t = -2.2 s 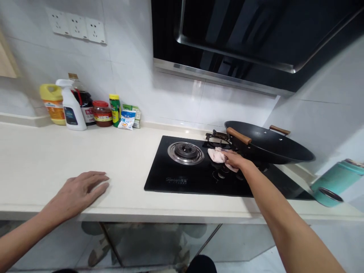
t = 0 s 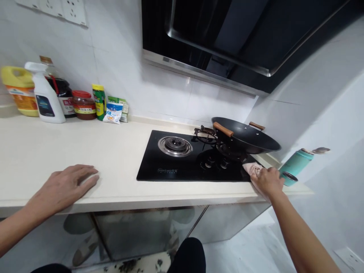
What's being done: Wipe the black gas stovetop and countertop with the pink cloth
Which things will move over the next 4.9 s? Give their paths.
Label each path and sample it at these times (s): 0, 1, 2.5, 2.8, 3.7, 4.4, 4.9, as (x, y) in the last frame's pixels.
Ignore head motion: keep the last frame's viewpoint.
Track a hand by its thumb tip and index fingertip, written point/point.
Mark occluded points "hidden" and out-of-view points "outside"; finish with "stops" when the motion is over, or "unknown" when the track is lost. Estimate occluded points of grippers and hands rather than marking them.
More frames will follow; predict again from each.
pink cloth: (253, 171) (187, 163) (167, 137) (157, 137) (183, 162) (194, 155) (182, 137)
left hand: (96, 177)/(96, 173) (96, 178)/(98, 175) (175, 200)/(182, 197) (174, 201)/(180, 197) (164, 206)/(174, 193) (167, 205)/(175, 194) (177, 197)/(180, 194)
right hand: (252, 174)/(260, 172) (186, 165)/(189, 158) (171, 141)/(169, 136) (151, 136)/(158, 141) (180, 154)/(184, 154) (187, 154)/(190, 149) (180, 140)/(178, 137)

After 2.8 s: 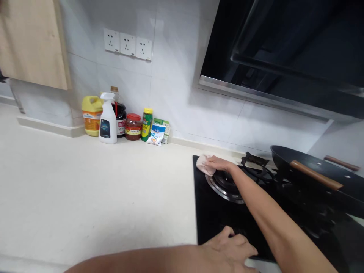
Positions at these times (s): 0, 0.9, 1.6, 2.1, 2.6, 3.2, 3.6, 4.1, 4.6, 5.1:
pink cloth: (205, 165) (248, 210) (254, 196) (231, 166) (236, 182) (246, 215) (256, 198) (234, 214) (201, 246) (240, 231)
left hand: outside outside outside outside/(257, 272) outside outside outside (223, 184)/(224, 183) (179, 177)/(179, 177) (179, 181)/(179, 181)
right hand: (200, 163)/(205, 170) (243, 197)/(246, 197) (245, 193)/(245, 184) (229, 169)/(224, 164) unknown

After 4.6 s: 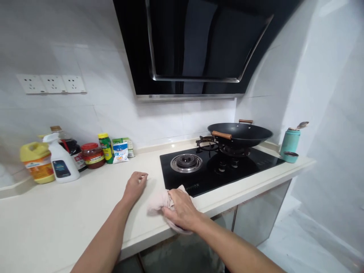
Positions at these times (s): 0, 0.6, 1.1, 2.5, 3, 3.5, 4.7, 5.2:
pink cloth: (167, 205) (197, 188) (201, 180) (163, 151) (210, 176) (192, 179) hidden (185, 153)
left hand: (146, 176)/(147, 177) (148, 179)/(149, 180) (149, 180)/(151, 182) (143, 178)/(145, 180) (140, 175)/(142, 177) (142, 176)/(144, 178) (156, 182)/(159, 184) (158, 181)/(160, 185)
right hand: (165, 209)/(167, 202) (202, 178)/(203, 173) (195, 189)/(196, 184) unknown

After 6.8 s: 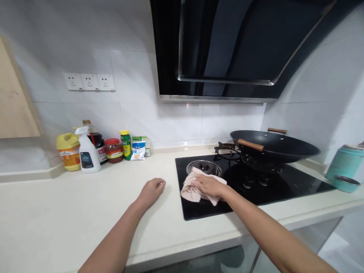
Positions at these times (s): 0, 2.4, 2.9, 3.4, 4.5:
pink cloth: (198, 187) (241, 169) (241, 168) (245, 167) (236, 167)
left hand: (164, 183)/(166, 186) (170, 184)/(169, 187) (170, 185)/(169, 187) (170, 185)/(169, 188) (173, 187)/(173, 190)
right hand: (192, 182)/(191, 185) (235, 168)/(234, 167) (254, 181)/(246, 176) (243, 172)/(246, 169) (237, 173)/(235, 170)

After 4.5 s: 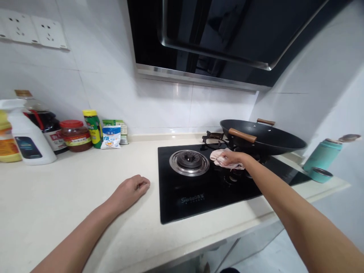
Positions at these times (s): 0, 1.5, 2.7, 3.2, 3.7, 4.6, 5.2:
pink cloth: (223, 159) (277, 184) (251, 182) (283, 172) (262, 187) (249, 181) (242, 177)
right hand: (223, 166)/(221, 162) (278, 180)/(281, 183) (253, 185)/(252, 186) (282, 168)/(282, 168) (261, 184)/(263, 185) unknown

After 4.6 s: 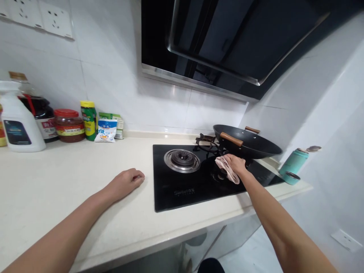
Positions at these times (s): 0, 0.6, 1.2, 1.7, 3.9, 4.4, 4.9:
pink cloth: (235, 180) (228, 177) (271, 181) hidden hidden (234, 167) (208, 158)

